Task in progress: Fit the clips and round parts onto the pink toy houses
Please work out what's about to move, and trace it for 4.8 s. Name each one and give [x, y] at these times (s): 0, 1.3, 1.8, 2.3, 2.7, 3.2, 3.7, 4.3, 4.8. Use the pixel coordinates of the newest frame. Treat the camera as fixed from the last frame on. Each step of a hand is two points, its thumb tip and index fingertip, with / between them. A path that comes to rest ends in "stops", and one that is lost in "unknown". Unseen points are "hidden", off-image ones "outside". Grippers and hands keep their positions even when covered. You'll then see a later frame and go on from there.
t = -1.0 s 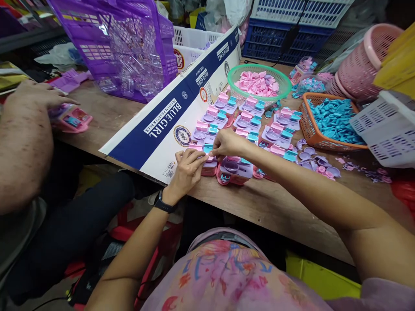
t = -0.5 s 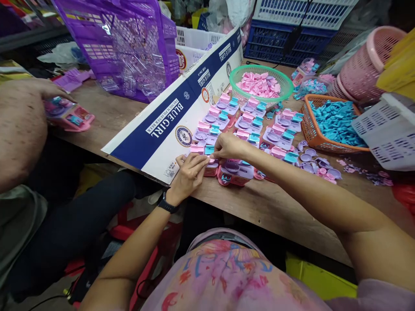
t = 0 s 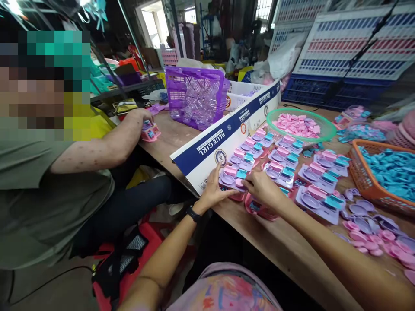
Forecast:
pink toy house with purple top: [232, 181] [146, 183] [163, 156] [186, 144] stops
pink toy house with purple top: [261, 206] [261, 206] [261, 206] [261, 206] [261, 206] [261, 206] [261, 206] [261, 206] [274, 204]
small purple round part: hidden [222, 174] [222, 174] [222, 174] [223, 173] [227, 195] [308, 234] hidden hidden
small purple round part: hidden hidden hidden [225, 193] [230, 195] [237, 196] [326, 243] hidden hidden
handful of pink round parts: [370, 244] [370, 244] [370, 244] [370, 244] [370, 244] [370, 244] [370, 244] outside [399, 281]
left hand: [238, 192]/[225, 162] [168, 190]/[127, 170] [173, 159]/[149, 149] [161, 169]/[156, 164] [225, 184]/[231, 180] [229, 203]/[233, 199] [301, 252]/[319, 253] [324, 250]/[355, 252] [282, 215]/[284, 192]
right hand: [244, 181]/[248, 191] [226, 190]/[221, 182] [225, 194]/[219, 184] [230, 198]/[224, 192] [235, 191]/[233, 184] [236, 208]/[231, 201] [328, 256]/[315, 245] [404, 267]/[394, 251] [388, 277]/[384, 270]

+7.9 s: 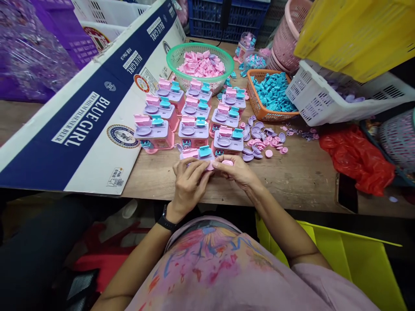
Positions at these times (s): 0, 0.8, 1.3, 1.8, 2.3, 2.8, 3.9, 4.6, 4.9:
pink toy house with purple top: [198, 160] [198, 159] [197, 158] [197, 156] [196, 162] [161, 182] outside stops
handful of pink round parts: [227, 162] [222, 154] [222, 157] [222, 155] [223, 160] [203, 177] [171, 159] hidden hidden
left hand: [207, 171]/[210, 163] [195, 171]/[209, 160] [192, 174]/[207, 161] [193, 174]/[209, 160] [202, 177]/[206, 161] [182, 188]/[176, 167] unknown
right hand: [211, 163]/[214, 165] [203, 159]/[218, 163] [202, 159]/[213, 165] [202, 159]/[216, 166] [205, 160]/[213, 163] [183, 174]/[193, 173] [160, 135]/[171, 164] [136, 129]/[153, 141] unknown

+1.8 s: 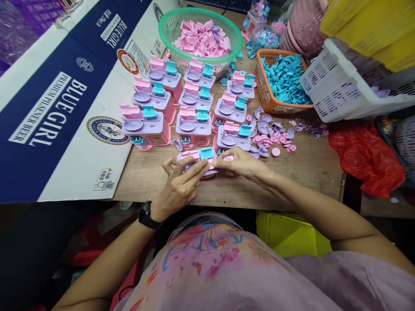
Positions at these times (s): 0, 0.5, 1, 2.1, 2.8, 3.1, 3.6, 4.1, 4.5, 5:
pink toy house with purple top: [200, 162] [199, 168] [157, 195] hidden hidden hidden hidden hidden hidden hidden
pink toy house with purple top: [145, 125] [145, 125] [145, 125] [145, 125] [143, 133] [151, 130] [147, 137] [139, 149] stops
handful of pink round parts: [228, 158] [228, 163] [206, 183] [168, 163] hidden hidden hidden [148, 128] [145, 130] [144, 127]
left hand: [194, 178]/[213, 164] [204, 180]/[210, 164] [182, 195]/[175, 172] unknown
right hand: [205, 163]/[220, 170] [208, 162]/[217, 164] [183, 182]/[194, 176] [154, 135]/[168, 167] [122, 126]/[146, 140] unknown

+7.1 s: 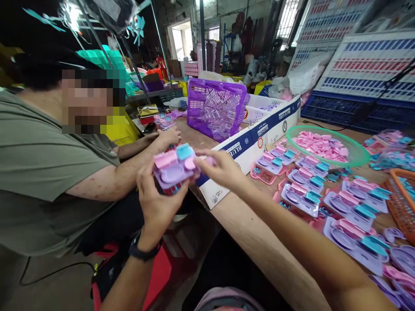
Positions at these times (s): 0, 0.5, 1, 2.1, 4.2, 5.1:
pink toy house with purple top: [176, 168] [187, 150] [211, 152] [211, 152] [211, 152] hidden
pink toy house with purple top: [300, 200] [300, 200] [300, 200] [300, 245] [254, 189] [240, 161]
handful of pink round parts: [209, 161] [237, 149] [320, 223] [321, 259] hidden [344, 242]
left hand: [187, 181]/[157, 158] [195, 152]/[184, 146] [237, 189]/[234, 176] [294, 255]/[292, 221] [252, 200]/[245, 173] unknown
right hand: [194, 159]/[191, 157] [227, 138]/[226, 151] [319, 221]/[312, 216] [325, 255]/[318, 255] [275, 192]/[268, 174] [332, 238]/[334, 234]

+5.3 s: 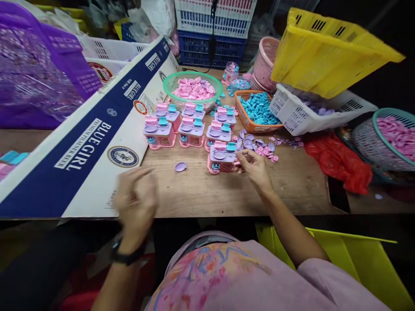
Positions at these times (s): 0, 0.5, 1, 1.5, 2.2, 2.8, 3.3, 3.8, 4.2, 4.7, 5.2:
pink toy house with purple top: [222, 157] [221, 164] [214, 170] [215, 169] [216, 168] [195, 180] outside outside [1, 200] [3, 195] [3, 195]
pink toy house with purple top: [158, 132] [158, 132] [158, 132] [158, 132] [158, 132] [158, 132] [158, 132] [158, 132] [158, 132] [157, 133] [156, 148]
handful of pink round parts: [239, 156] [232, 162] hidden hidden hidden hidden hidden hidden hidden hidden hidden
left hand: [154, 183]/[150, 170] [224, 173]/[217, 147] [215, 180]/[222, 167] [215, 180]/[223, 168] [216, 180]/[223, 169] [204, 190]/[203, 174] unknown
right hand: [236, 153]/[234, 156] [232, 161]/[232, 162] [221, 167]/[226, 170] [222, 168]/[225, 171] [221, 168]/[232, 171] [206, 187]/[204, 178] unknown

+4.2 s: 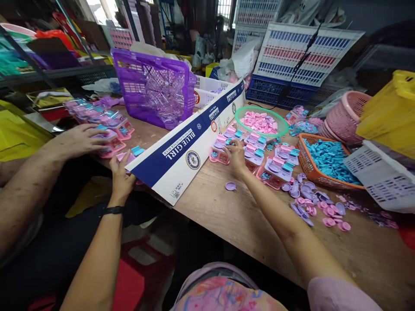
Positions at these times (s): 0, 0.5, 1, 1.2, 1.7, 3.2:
pink toy house with purple top: [222, 149] [222, 149] [219, 161] [213, 172] stops
left hand: [143, 166]/[133, 154] [210, 148]/[214, 139] [218, 155]/[218, 150] [211, 165]/[209, 156] [217, 168]/[208, 156] [219, 172]/[205, 157]
right hand: [224, 147]/[223, 149] [230, 139]/[226, 138] [222, 153]/[224, 154] [222, 164]/[220, 164] [218, 165]/[222, 171] [220, 164]/[216, 163]

